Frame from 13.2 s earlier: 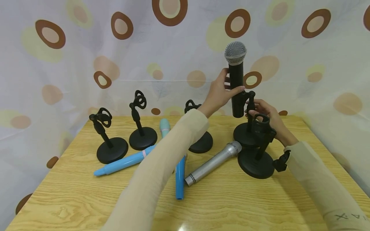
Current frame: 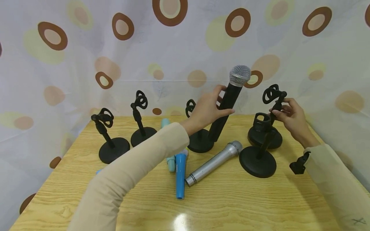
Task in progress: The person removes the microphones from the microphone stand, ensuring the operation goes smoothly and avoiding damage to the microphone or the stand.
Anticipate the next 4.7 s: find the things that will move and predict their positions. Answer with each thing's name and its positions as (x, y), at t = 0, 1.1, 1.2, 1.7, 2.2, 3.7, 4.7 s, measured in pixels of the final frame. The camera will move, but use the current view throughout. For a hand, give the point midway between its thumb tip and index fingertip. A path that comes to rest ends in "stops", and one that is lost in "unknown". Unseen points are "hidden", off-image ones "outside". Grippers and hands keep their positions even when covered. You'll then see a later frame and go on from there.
black microphone with silver mesh head: (228, 102) (220, 129) (220, 130) (218, 138) (215, 145) (215, 149) (215, 149)
black microphone stand with ring clip: (273, 116) (280, 121) stops
left hand: (233, 101) (228, 126) (228, 127) (225, 134) (224, 139) (223, 144) (219, 140)
right hand: (275, 107) (283, 110) (282, 111) (282, 112) (282, 112) (283, 112) (290, 111)

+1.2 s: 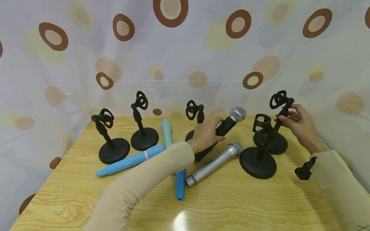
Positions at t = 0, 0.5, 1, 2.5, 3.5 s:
black microphone with silver mesh head: (220, 131) (218, 139) (215, 145) (215, 150) (215, 149)
left hand: (228, 128) (225, 135) (224, 140) (223, 145) (219, 141)
right hand: (282, 112) (282, 113) (283, 113) (284, 113) (291, 113)

